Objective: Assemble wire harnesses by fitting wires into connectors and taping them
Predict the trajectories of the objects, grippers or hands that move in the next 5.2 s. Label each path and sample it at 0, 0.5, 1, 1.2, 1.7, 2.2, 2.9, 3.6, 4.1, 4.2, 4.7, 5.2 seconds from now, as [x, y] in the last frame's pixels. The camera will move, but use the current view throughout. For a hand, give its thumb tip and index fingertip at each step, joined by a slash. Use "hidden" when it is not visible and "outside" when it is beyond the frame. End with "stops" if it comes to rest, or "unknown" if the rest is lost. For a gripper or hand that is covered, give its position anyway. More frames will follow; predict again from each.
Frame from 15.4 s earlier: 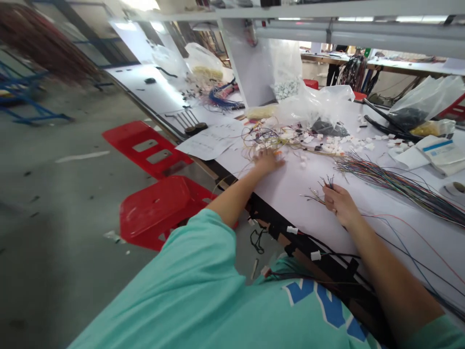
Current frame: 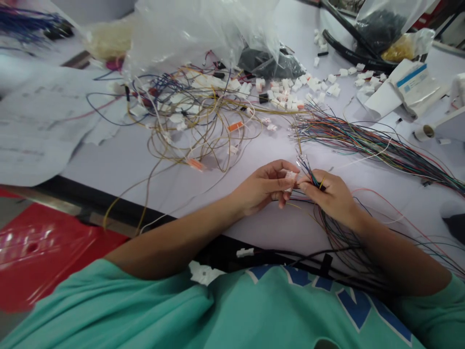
bunch of thin multicoloured wires: [315, 180] [310, 182] [330, 176] [329, 178] [322, 182] [319, 175] [324, 181] [326, 183] [322, 183] [322, 183] [317, 185] [313, 179]
white plastic connector with white lead: [291, 179] [284, 184] [292, 177] [292, 177] [295, 183] [290, 178] [289, 194] [292, 178] [293, 180] [294, 180] [295, 183] [288, 178]
left hand: [299, 185]/[296, 176] [301, 174]/[294, 182] [303, 184]/[302, 170] [302, 185]/[299, 171] [305, 190]/[302, 179] [304, 186]/[300, 181] [302, 183]/[301, 192] [300, 186]/[300, 174] [302, 189]/[301, 179] [302, 188]/[302, 179] [304, 190]/[301, 182] [301, 184]/[297, 175]
right hand: [303, 184]/[302, 194] [301, 185]/[303, 199] [315, 178]/[315, 185] [316, 182]/[316, 188] [310, 185]/[311, 191] [311, 172]/[310, 178] [312, 187]/[310, 187] [314, 185]/[319, 193] [309, 184]/[318, 194] [309, 183]/[317, 192] [303, 183]/[309, 190] [305, 181]/[310, 188]

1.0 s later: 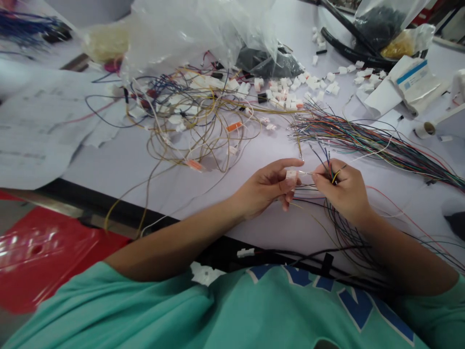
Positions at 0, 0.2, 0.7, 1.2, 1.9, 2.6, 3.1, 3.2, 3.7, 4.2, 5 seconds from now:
bunch of thin multicoloured wires: [330, 174] [329, 177] [322, 181] [319, 174] [324, 180] [326, 182] [322, 182] [322, 182] [317, 184] [313, 178] [322, 176]
white plastic connector with white lead: [291, 176] [292, 177] [295, 183] [289, 177] [288, 194] [292, 177] [293, 180] [293, 180] [295, 182] [288, 177] [283, 188]
left hand: [302, 184]/[302, 169] [302, 184]/[299, 171] [305, 190]/[302, 178] [304, 186]/[300, 180] [302, 183]/[301, 191] [300, 185]/[299, 173] [301, 188]/[300, 178] [302, 188]/[302, 178] [303, 190]/[300, 181] [300, 184]/[296, 174] [299, 179]/[288, 184]
right hand: [315, 177]/[315, 184] [316, 181]/[316, 187] [310, 184]/[311, 191] [311, 171]/[310, 177] [312, 186]/[310, 187] [313, 184]/[319, 192] [309, 183]/[318, 193] [309, 182]/[317, 191] [303, 182]/[309, 189] [305, 180]/[310, 187] [311, 178]/[305, 178]

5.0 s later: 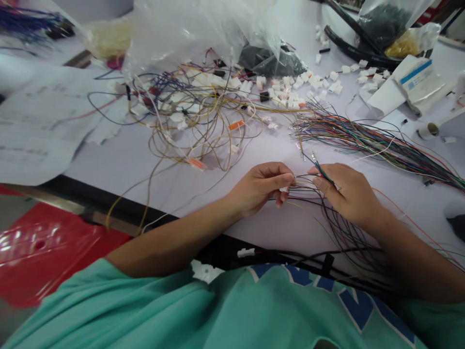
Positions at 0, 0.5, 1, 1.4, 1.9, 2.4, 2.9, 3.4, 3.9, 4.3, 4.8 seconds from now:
bunch of thin multicoloured wires: [324, 176] [332, 181] [330, 184] [326, 188] [321, 193] [326, 186] [327, 180] [318, 187] [310, 182] [309, 184] [320, 182]
white plastic connector with white lead: [285, 188] [293, 181] [294, 179] [293, 179] [294, 180] [295, 180] [295, 179] [294, 179] [289, 190] [286, 191] [289, 194]
left hand: [301, 179]/[290, 184] [300, 183]/[301, 172] [299, 186]/[302, 172] [300, 186]/[302, 172] [301, 188]/[304, 173] [301, 188]/[303, 176] [302, 184]/[304, 172] [304, 185]/[302, 174] [301, 180]/[297, 187] [300, 175]/[295, 189] [299, 183]/[297, 194]
right hand: [313, 178]/[307, 178] [317, 180]/[319, 193] [320, 183]/[322, 194] [320, 184]/[320, 197] [317, 188]/[317, 201] [317, 185]/[321, 199] [316, 186]/[315, 193] [308, 186]/[307, 197] [316, 175]/[306, 169] [317, 177]/[304, 171] [317, 176]/[311, 175]

